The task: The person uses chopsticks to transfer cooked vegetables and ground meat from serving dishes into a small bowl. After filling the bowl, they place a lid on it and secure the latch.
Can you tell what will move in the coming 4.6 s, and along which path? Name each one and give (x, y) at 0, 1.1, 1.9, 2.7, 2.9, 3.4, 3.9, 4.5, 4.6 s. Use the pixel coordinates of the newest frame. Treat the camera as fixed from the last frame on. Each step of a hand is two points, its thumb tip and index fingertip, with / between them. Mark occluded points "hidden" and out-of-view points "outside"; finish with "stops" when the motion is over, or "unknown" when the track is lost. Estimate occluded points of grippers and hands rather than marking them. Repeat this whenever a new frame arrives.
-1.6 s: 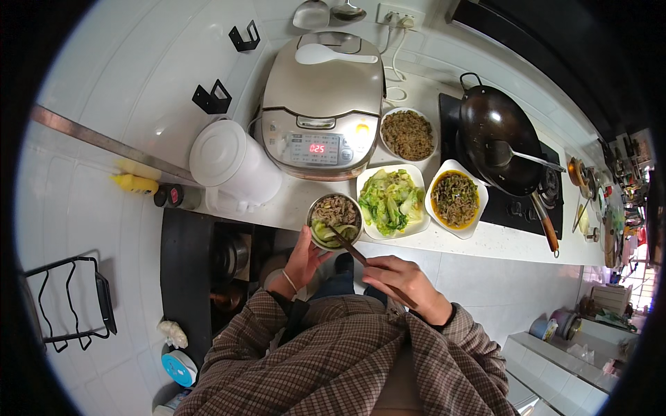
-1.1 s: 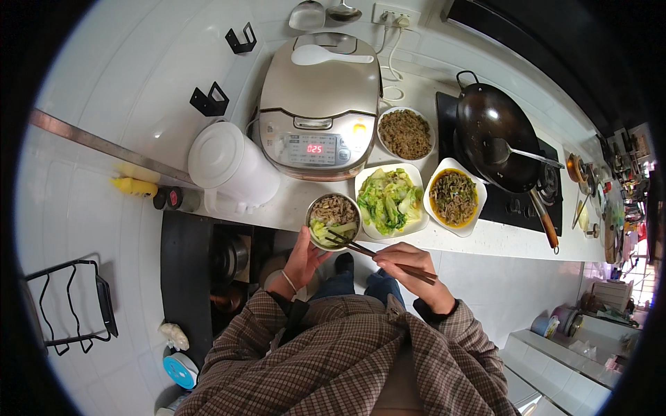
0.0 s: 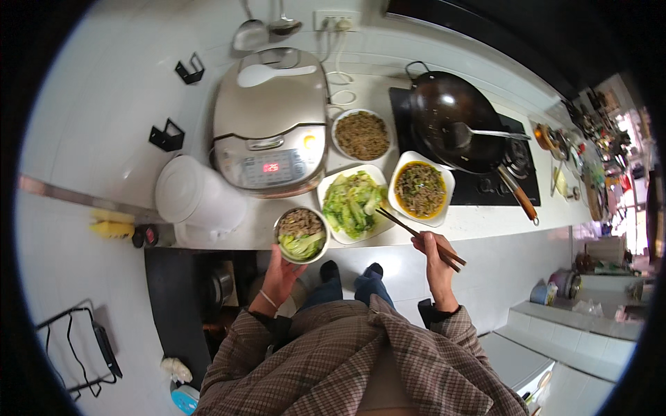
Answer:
pair of brown wooden chopsticks: (421, 238) (391, 258) (342, 249) (369, 263) (352, 269) (410, 221) (405, 221) (433, 236) (427, 238)
pale lettuce piece: hidden (321, 242) (294, 243) hidden hidden hidden hidden hidden hidden
right hand: (430, 234)/(420, 234) (404, 257)/(394, 260) (343, 258)/(338, 248) (364, 269)/(361, 263) (338, 281)/(332, 269) (413, 222)/(408, 220) (411, 217)/(403, 217) (456, 237)/(443, 238) (454, 238)/(441, 241)

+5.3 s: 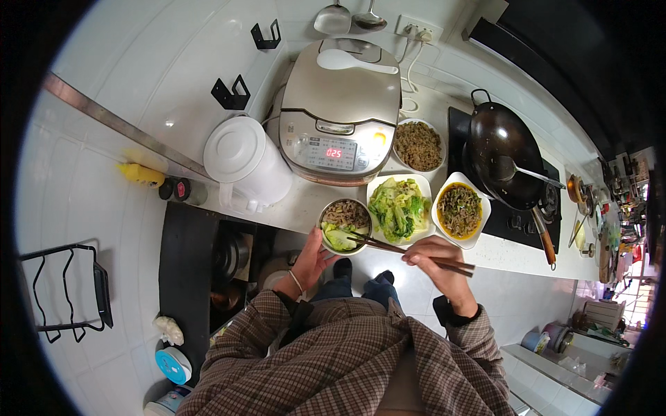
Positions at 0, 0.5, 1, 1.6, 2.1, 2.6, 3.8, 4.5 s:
pair of brown wooden chopsticks: (409, 253) (399, 267) (435, 232) (439, 216) (408, 252) (425, 257) (440, 246) (429, 260)
green lettuce leaf: hidden hidden hidden hidden hidden hidden (411, 207) (373, 213)
right hand: (410, 258)/(407, 256) (398, 273)/(396, 269) (436, 232)/(431, 232) (438, 216)/(434, 215) (403, 258)/(402, 251) (424, 260)/(421, 256) (443, 249)/(438, 246) (437, 275)/(430, 270)

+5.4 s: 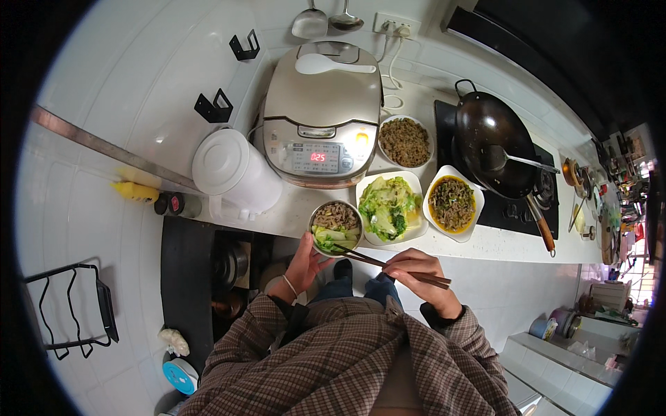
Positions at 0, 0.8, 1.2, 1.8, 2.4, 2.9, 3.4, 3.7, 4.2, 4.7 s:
small metal bowl of food: (336, 228) (330, 228) (330, 229) (332, 228) (320, 232) (363, 236) (389, 240) (396, 234) (400, 228) (408, 226)
pair of brown wooden chopsticks: (391, 267) (426, 256) (401, 259) (387, 252) (458, 256) (473, 246) (473, 241) (470, 239) (470, 243) (491, 254)
left hand: (308, 233)/(323, 231) (316, 241)/(321, 232) (316, 241)/(318, 230) (319, 244)/(319, 231) (304, 243)/(317, 231) (343, 246)/(358, 235) (375, 250)/(380, 237) (382, 242)/(387, 232) (385, 233)/(387, 220) (396, 229)/(392, 215)
right hand: (390, 275)/(387, 270) (447, 258)/(428, 258) (411, 260)/(401, 259) (394, 246)/(385, 247) (472, 260)/(463, 256) (478, 244)/(474, 241) (479, 236)/(471, 234) (479, 238)/(469, 235) (473, 242)/(468, 239) (503, 256)/(493, 252)

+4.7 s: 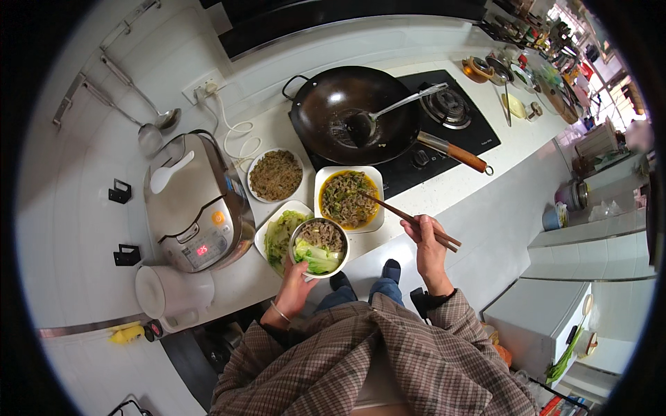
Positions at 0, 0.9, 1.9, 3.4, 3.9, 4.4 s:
small metal bowl of food: (318, 248) (332, 244) (302, 263) (306, 261) (313, 254) (327, 244)
pair of brown wooden chopsticks: (413, 222) (405, 251) (397, 237) (390, 233) (411, 221) (405, 248)
left hand: (303, 260)/(302, 245) (317, 260)/(308, 236) (284, 278)/(294, 264) (288, 275)/(296, 261) (296, 268)/(298, 251) (310, 261)/(307, 240)
right hand: (426, 216)/(415, 217) (405, 252)/(398, 251) (398, 236)/(394, 236) (384, 236)/(383, 234) (420, 218)/(410, 220) (405, 250)/(399, 251)

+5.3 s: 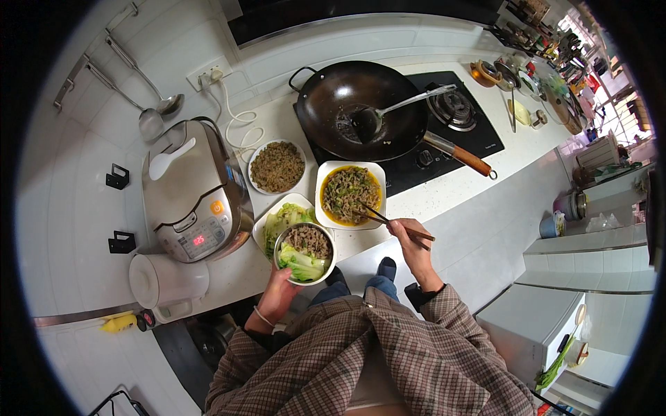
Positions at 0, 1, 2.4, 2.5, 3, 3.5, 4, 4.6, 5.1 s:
small metal bowl of food: (305, 253) (310, 252) (308, 251) (308, 251) (308, 250) (312, 247) (328, 239) (324, 241) (300, 243)
pair of brown wooden chopsticks: (395, 226) (400, 228) (393, 220) (393, 219) (385, 222) (402, 222) (392, 251) (388, 258) (408, 218)
left hand: (286, 267)/(296, 255) (291, 265)/(299, 251) (289, 265)/(297, 251) (289, 265)/(296, 251) (289, 263)/(295, 248) (293, 260)/(300, 246) (311, 255)/(308, 230) (305, 255)/(310, 239) (283, 257)/(293, 246)
right hand: (394, 225)/(391, 224) (403, 227)/(398, 226) (398, 218)/(392, 215) (396, 215)/(389, 213) (388, 218)/(381, 217) (413, 220)/(402, 220) (398, 254)/(391, 253) (393, 264)/(387, 261) (417, 213)/(407, 215)

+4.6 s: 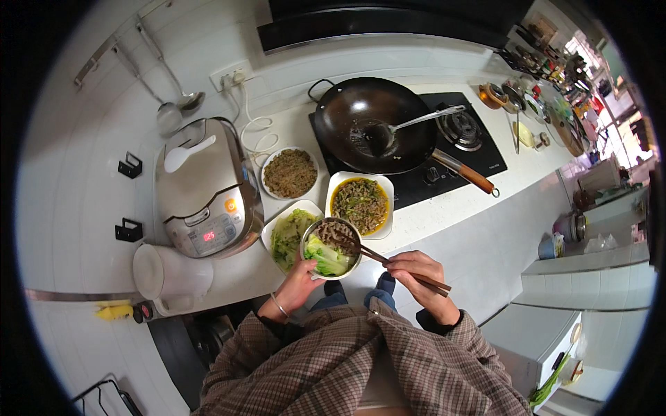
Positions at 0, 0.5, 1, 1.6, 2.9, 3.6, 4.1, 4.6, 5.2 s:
small metal bowl of food: (331, 248) (307, 249) (309, 247) (312, 246) (341, 244) stops
pair of brown wooden chopsticks: (394, 265) (413, 231) (393, 231) (401, 235) (406, 259) (404, 258) (397, 252) (390, 264) (382, 269)
left hand: (312, 260)/(317, 246) (290, 260)/(299, 251) (292, 260)/(299, 247) (293, 257)/(304, 250) (322, 258)/(318, 233) (319, 261)/(316, 234) (322, 259)/(315, 233) stops
right hand: (399, 271)/(394, 268) (422, 226)/(412, 228) (391, 229)/(390, 229) (406, 235)/(399, 233) (410, 262)/(403, 260) (412, 261)/(405, 257) (407, 252)/(396, 250) (393, 268)/(388, 266) (379, 283)/(379, 272)

